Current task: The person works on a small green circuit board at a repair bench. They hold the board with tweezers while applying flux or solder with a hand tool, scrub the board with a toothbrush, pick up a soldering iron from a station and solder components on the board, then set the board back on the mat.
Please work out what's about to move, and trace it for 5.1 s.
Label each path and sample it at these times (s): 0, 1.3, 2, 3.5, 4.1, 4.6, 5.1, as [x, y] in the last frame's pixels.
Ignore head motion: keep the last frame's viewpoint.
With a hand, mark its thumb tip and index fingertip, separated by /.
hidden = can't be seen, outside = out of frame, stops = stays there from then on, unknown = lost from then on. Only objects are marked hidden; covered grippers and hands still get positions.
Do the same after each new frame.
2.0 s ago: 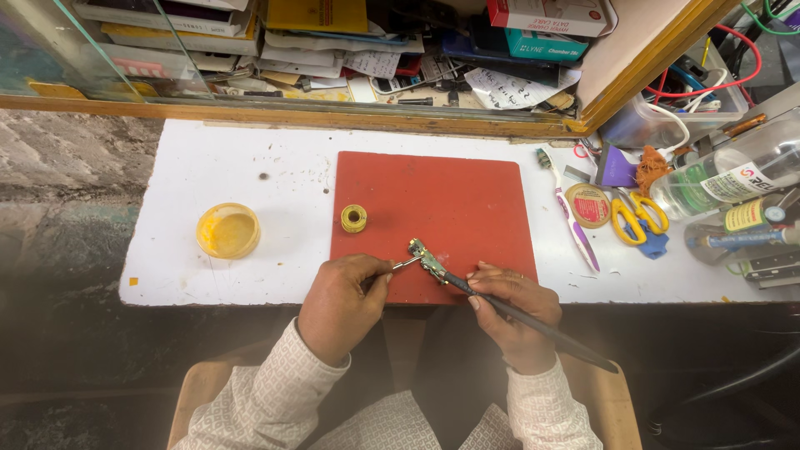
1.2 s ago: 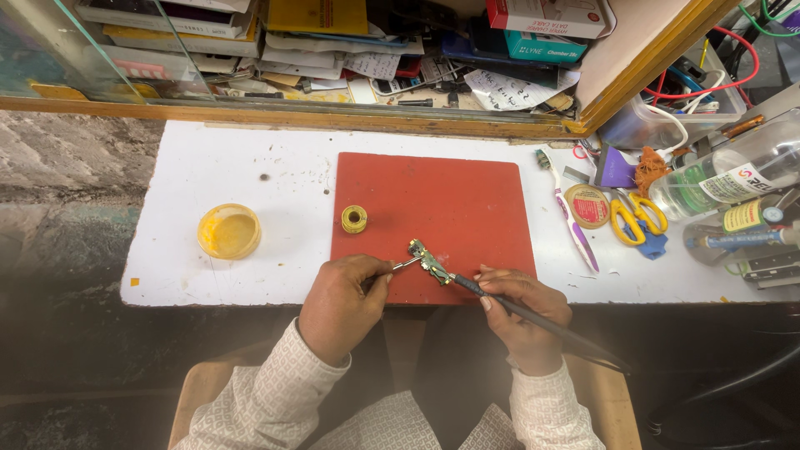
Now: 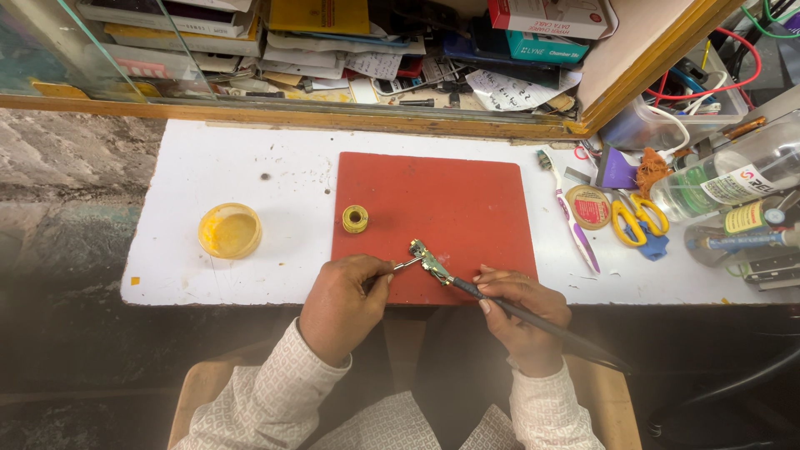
small green circuit board: hidden [424, 264] [420, 268] [411, 283] [405, 294] [397, 303] [390, 315]
metal tweezers: hidden [390, 270] [386, 274] [377, 290] [371, 301] [362, 309] [355, 320]
black soldering iron: [512, 309] [507, 313] [503, 318] [483, 348] [477, 361] [469, 370] [465, 381]
right hand: [481, 298]/[485, 288] [476, 303]/[477, 293] [473, 307]/[476, 297] [458, 335]/[462, 328] [451, 344]/[456, 338] [443, 354]/[447, 348] [438, 364]/[442, 355]

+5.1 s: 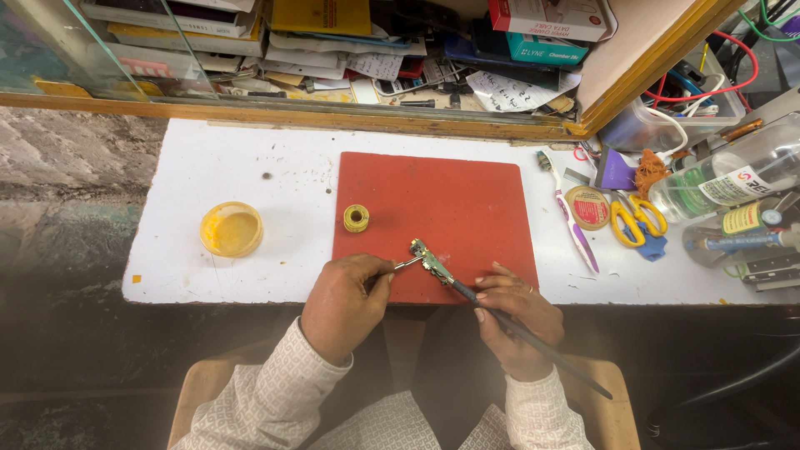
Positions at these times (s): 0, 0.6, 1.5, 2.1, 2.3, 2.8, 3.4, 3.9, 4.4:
small green circuit board: [431, 261] [424, 276] [412, 299] [397, 315] [389, 324] [378, 348] [358, 381] [346, 405] [332, 423]
metal tweezers: [398, 266] [391, 279] [382, 300] [368, 313] [361, 322] [351, 343] [332, 371] [321, 391] [306, 407]
black soldering iron: [505, 320] [503, 332] [488, 353] [476, 367] [470, 377] [461, 401] [447, 431] outside outside
right hand: [478, 306]/[482, 297] [478, 317]/[482, 309] [459, 334]/[463, 325] [446, 351]/[450, 341] [440, 362]/[444, 352] [430, 385]/[434, 374] [417, 410]/[421, 400] [405, 430]/[408, 421] outside

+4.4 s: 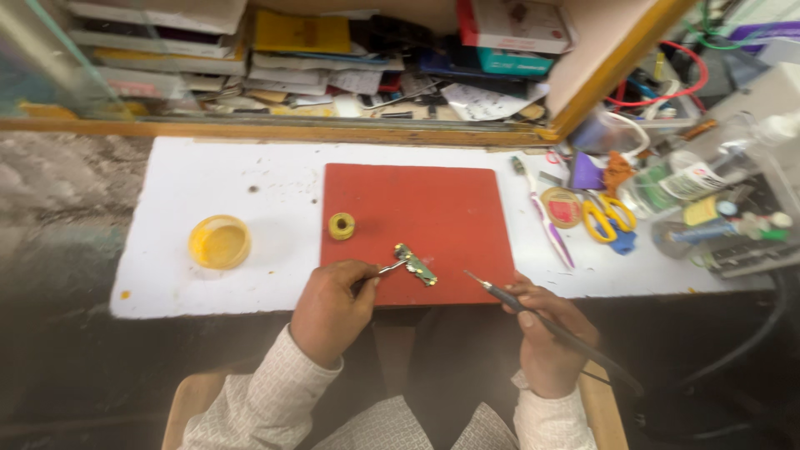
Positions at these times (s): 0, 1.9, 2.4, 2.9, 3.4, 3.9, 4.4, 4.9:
small green circuit board: [415, 265] [477, 203] [477, 203] [477, 203] [477, 203] [477, 203] [477, 203] [480, 162]
metal tweezers: [382, 271] [361, 219] [391, 210] [251, 134] [273, 116] [289, 98] [282, 102] [282, 102]
round yellow flux tub: [220, 243] [220, 243] [220, 243] [268, 166] [333, 156] [333, 156] [333, 156] [315, 140]
small yellow solder wire spool: [341, 226] [341, 226] [341, 226] [341, 226] [341, 226] [344, 104] stops
left hand: [381, 278]/[382, 271] [382, 214]/[376, 204] [383, 226]/[379, 212] [250, 138]/[243, 127] [278, 124]/[271, 110] [284, 101]/[285, 84] [360, 180]/[326, 126] [379, 173]/[347, 131]
right hand: [531, 312]/[537, 300] outside unknown

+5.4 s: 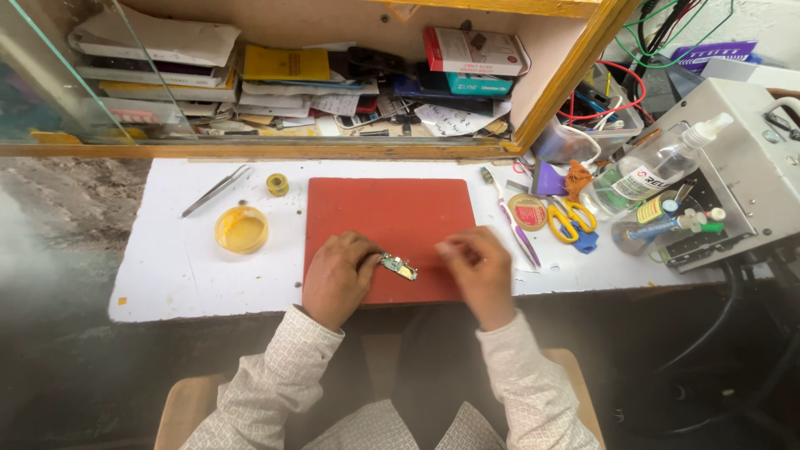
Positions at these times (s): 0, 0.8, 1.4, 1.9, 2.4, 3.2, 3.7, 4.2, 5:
small green circuit board: [396, 265] [385, 253] [390, 253] stops
white and purple toothbrush: [511, 219] [436, 293] [409, 293] [408, 286] [561, 286] outside outside outside outside
left hand: [378, 257]/[377, 253] [376, 273]/[379, 259] stops
right hand: [445, 248]/[451, 243] [459, 338]/[451, 299] [423, 332]/[412, 292] [421, 331]/[414, 290] [563, 336]/[567, 290] outside [723, 97]/[714, 88] [717, 100]/[707, 100] [714, 85]/[713, 88]

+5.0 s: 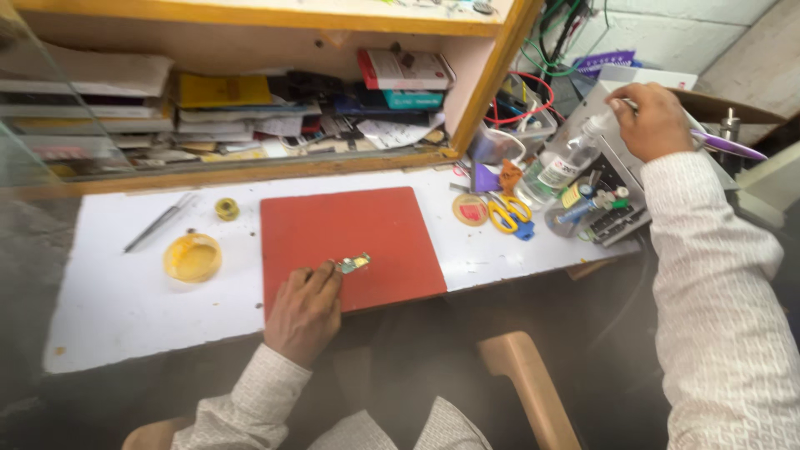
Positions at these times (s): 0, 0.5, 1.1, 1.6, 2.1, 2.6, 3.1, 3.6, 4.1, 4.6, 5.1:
white and purple toothbrush: [698, 135] [429, 422] [377, 296] [369, 291] [380, 299] [391, 312] [380, 326] [432, 306] [425, 305] [420, 314] [385, 315]
right hand: [606, 90]/[606, 93] [432, 407]/[414, 399] [390, 324]/[381, 287] [386, 321]/[378, 284] [396, 330]/[386, 290] [405, 344]/[394, 302] [394, 358]/[384, 311] [439, 331]/[433, 301] [432, 338]/[425, 307] [428, 346]/[424, 315] [400, 351]/[390, 312]

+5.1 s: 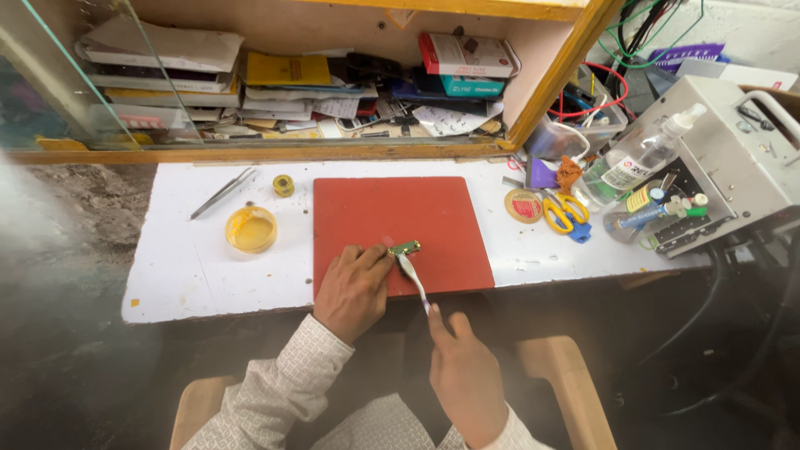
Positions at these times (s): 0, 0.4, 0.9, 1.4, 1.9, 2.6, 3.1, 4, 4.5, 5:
white and purple toothbrush: [426, 305] [425, 300] [428, 302] [419, 290] [425, 281] [423, 307] [424, 305] [427, 319] [477, 323] [456, 232]
left hand: [379, 278]/[390, 256] [381, 279]/[391, 256] [382, 281]/[390, 258] [381, 280]/[389, 255] [380, 281]/[389, 258] [380, 279]/[389, 256] [381, 279]/[389, 256] [379, 281]/[387, 257] [381, 260]/[377, 252] [379, 264]/[378, 259]
right hand: [440, 342]/[432, 302] [437, 335]/[429, 296] [439, 338]/[432, 303] [428, 327]/[424, 295] [433, 311]/[429, 281] [431, 348]/[426, 307] [433, 346]/[429, 307] [439, 354]/[431, 317] [482, 358]/[483, 327] [435, 261]/[432, 237]

